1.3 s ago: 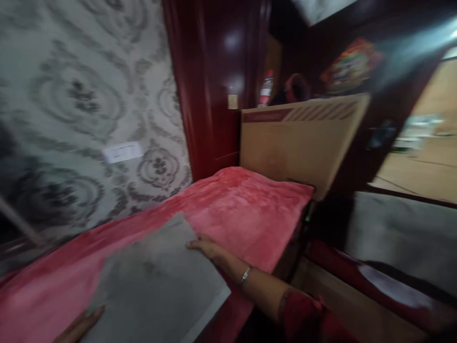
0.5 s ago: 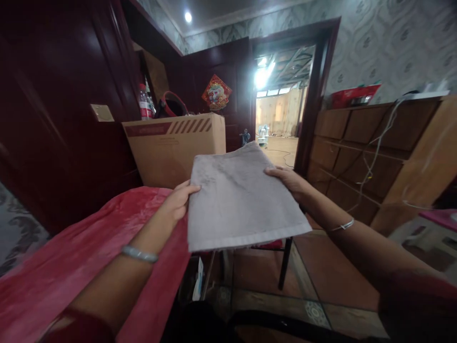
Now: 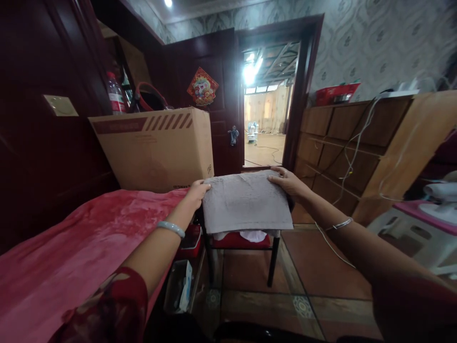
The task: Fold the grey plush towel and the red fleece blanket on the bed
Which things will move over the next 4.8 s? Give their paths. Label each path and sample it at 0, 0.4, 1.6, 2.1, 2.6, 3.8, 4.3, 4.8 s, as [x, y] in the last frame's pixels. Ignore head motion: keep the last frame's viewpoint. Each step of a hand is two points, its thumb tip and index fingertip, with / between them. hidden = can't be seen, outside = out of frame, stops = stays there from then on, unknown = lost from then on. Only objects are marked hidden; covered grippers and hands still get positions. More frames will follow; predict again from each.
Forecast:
grey plush towel: [247, 202] [249, 201] [248, 206] [252, 211] [219, 218] hidden hidden hidden
red fleece blanket: [79, 257] [79, 257] [79, 257] [79, 257] [79, 257] [79, 257] [79, 257] outside
left hand: [215, 186]/[212, 183] [214, 187]/[211, 177] [236, 203]/[231, 177] [188, 254]/[186, 225] unknown
right hand: [267, 177]/[268, 170] [270, 179]/[268, 171] [251, 202]/[248, 176] [255, 204]/[250, 179] [191, 249]/[176, 224] outside outside outside

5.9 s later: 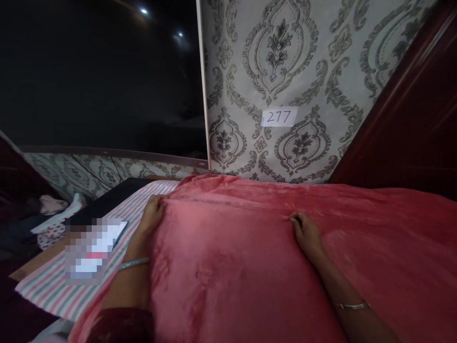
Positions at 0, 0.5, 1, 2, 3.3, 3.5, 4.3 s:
red fleece blanket: [278, 262] [289, 265] [308, 272] [295, 278] hidden hidden hidden
left hand: [164, 203]/[168, 200] [164, 200]/[164, 199] [161, 199]/[160, 196] unknown
right hand: [291, 218]/[289, 221] [289, 220]/[282, 222] [299, 217]/[297, 221] [301, 221]/[299, 222] [380, 271]/[366, 272] [409, 278]/[391, 279] [437, 208]/[408, 209]

